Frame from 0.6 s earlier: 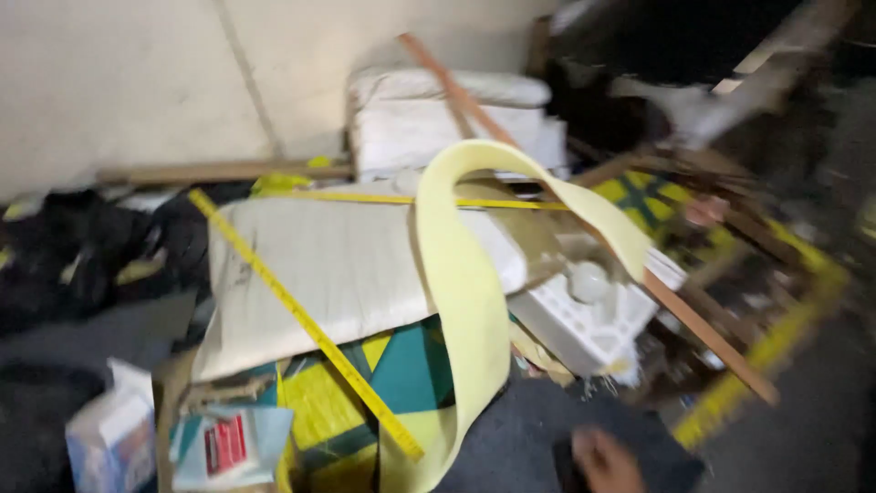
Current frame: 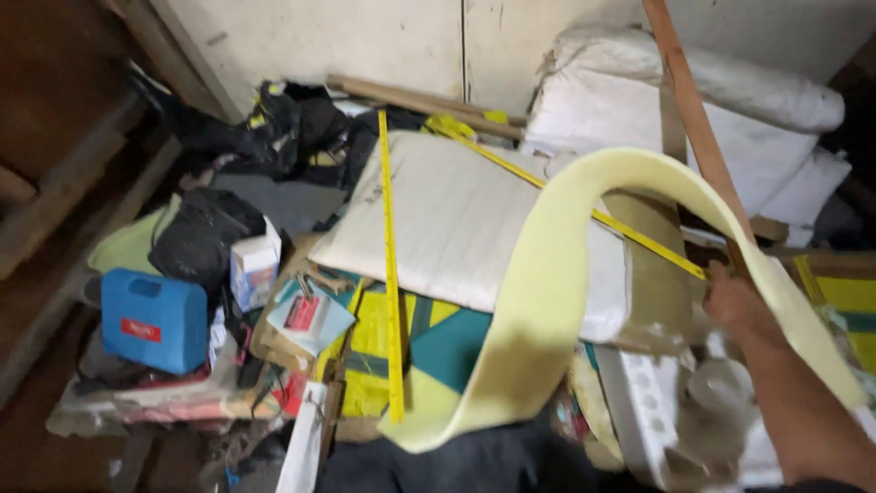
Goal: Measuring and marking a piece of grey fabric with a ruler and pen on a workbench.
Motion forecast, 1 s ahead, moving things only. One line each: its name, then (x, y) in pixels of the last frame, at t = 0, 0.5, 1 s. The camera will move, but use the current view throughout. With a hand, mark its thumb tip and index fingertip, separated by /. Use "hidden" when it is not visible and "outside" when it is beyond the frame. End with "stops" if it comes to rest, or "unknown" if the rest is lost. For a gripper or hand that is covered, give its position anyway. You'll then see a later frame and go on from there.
long yellow ruler: (575, 203) (689, 347) outside
right hand: (711, 291)/(711, 260) outside outside

